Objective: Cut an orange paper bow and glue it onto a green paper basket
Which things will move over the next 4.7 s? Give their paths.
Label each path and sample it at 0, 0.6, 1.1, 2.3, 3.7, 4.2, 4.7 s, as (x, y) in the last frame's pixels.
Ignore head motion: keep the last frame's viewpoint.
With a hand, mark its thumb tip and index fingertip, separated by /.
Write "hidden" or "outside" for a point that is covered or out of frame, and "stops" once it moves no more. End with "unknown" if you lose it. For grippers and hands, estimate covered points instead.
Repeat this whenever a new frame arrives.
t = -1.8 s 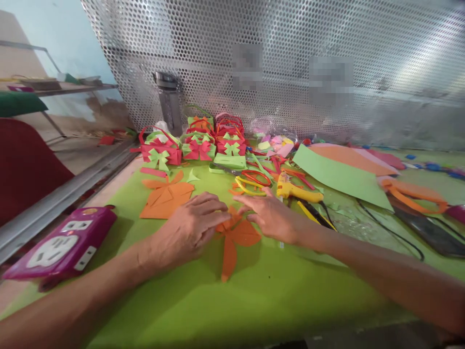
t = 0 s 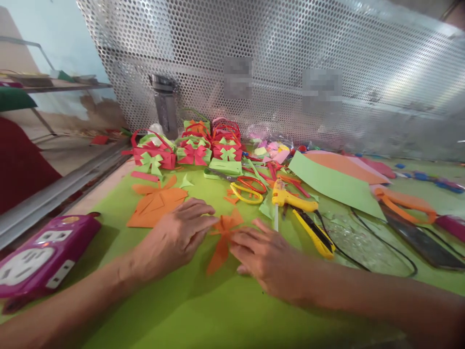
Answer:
orange paper bow: (225, 231) (224, 245) (226, 244) (231, 243) (224, 247) (234, 247) (230, 242)
yellow hot glue gun: (287, 197) (287, 197) (287, 197) (305, 169) (262, 205) (255, 204) (251, 207)
left hand: (211, 223)/(221, 227) (218, 248)/(228, 238) unknown
right hand: (236, 268)/(234, 256) (227, 277)/(243, 262) (232, 271)/(245, 258) (295, 183)/(292, 190) (261, 229)/(257, 226) (244, 234)/(247, 226) (243, 237)/(247, 229)

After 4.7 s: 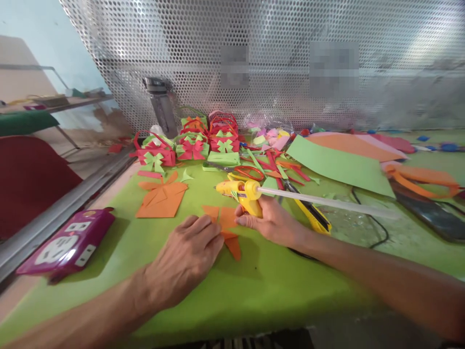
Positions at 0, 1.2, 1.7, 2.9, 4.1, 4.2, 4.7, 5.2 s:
yellow hot glue gun: (243, 193) (250, 194) (256, 202) (246, 208) (236, 220) stops
left hand: (221, 240)/(221, 246) (217, 143)/(214, 140) (235, 134)/(239, 131) (209, 232)/(214, 228) (208, 240)/(212, 232) (207, 241)/(211, 234) (209, 240)/(212, 233) (208, 240)/(207, 239)
right hand: (233, 220)/(240, 213) (241, 222)/(241, 211) (248, 226)/(241, 203) (252, 230)/(246, 223) (245, 248)/(263, 252) (247, 249)/(264, 255) (246, 250)/(268, 259) (245, 252)/(269, 258)

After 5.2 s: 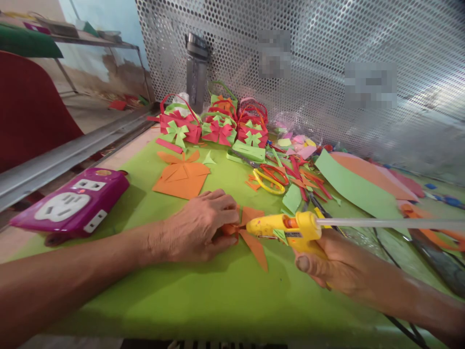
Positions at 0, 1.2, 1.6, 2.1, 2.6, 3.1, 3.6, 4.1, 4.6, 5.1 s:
yellow hot glue gun: (288, 229) (290, 231) (288, 230) (287, 232) (287, 227) (291, 234) (325, 213) (316, 185) (310, 192) (310, 192)
right hand: (291, 264)/(308, 274) (289, 264)/(301, 275) (287, 263)/(299, 274) (287, 264)/(294, 273) (287, 263)/(301, 273) (288, 266)/(292, 273) (312, 235)/(313, 239) (317, 196)/(321, 177) (281, 217)/(278, 212) (261, 227)/(254, 217)

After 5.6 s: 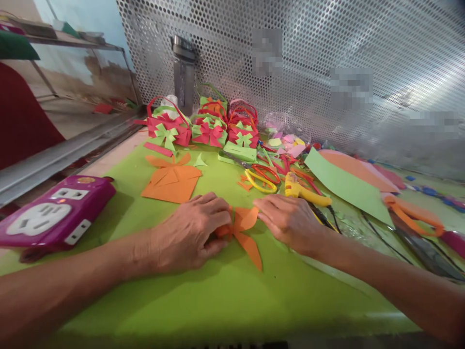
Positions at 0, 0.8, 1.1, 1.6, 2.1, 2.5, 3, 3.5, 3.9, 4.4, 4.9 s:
left hand: (225, 236)/(226, 233) (225, 237)/(226, 235) (224, 237)/(227, 235) (226, 237)/(226, 235) (227, 239)/(227, 235) (227, 238)/(230, 234) (227, 238)/(226, 234) (228, 239)/(229, 234) (227, 238)/(231, 232) (229, 237)/(240, 232) (229, 238)/(238, 234)
right hand: (259, 211)/(254, 209) (243, 212)/(234, 218) (244, 215)/(242, 220) (246, 226)/(240, 228) (238, 225)/(245, 224) (243, 226)/(246, 226) (244, 225)/(246, 225) (248, 226)/(250, 228) stops

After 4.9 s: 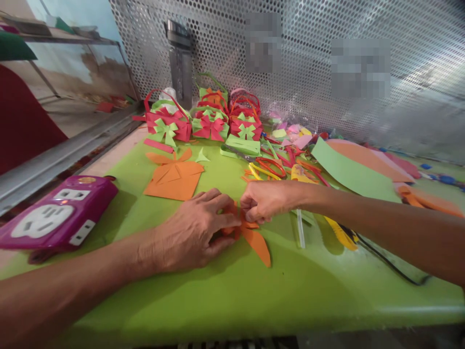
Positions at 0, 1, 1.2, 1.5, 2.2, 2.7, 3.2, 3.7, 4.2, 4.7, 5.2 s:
left hand: (234, 235)/(243, 230) (231, 235)/(240, 230) (230, 234)/(237, 231) (231, 235)/(237, 232) (230, 235)/(235, 234) (231, 235)/(235, 234) (231, 235)/(243, 229) (232, 234)/(243, 229) (230, 235)/(243, 230) (230, 234)/(245, 226) (231, 236)/(242, 229)
right hand: (254, 219)/(256, 222) (268, 268)/(271, 243) (270, 262)/(263, 249) (280, 250)/(261, 245) (251, 236)/(247, 241) (253, 234)/(251, 238) (256, 229)/(257, 228) (255, 225)/(253, 226) stops

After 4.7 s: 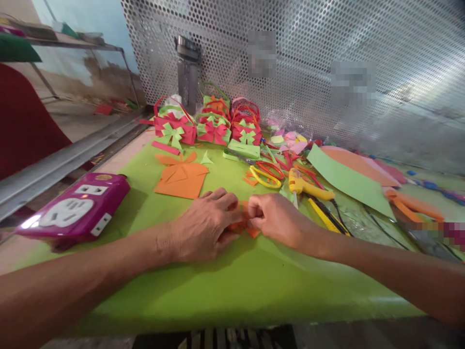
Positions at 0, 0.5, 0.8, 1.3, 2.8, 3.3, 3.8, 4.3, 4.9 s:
left hand: (235, 230)/(248, 223) (235, 231)/(245, 225) (236, 230)/(241, 226) (241, 239)/(248, 224) (246, 258)/(228, 262) (234, 221)/(232, 217) (231, 223)/(215, 222) (233, 222)/(213, 229) (239, 233)/(222, 242)
right hand: (254, 222)/(256, 222) (254, 221)/(254, 221) (254, 222)/(254, 221) (251, 224)/(252, 219) (252, 226)/(261, 218) (251, 224)/(259, 217) (249, 224)/(257, 219) (255, 220)/(252, 221) (251, 206)/(248, 212)

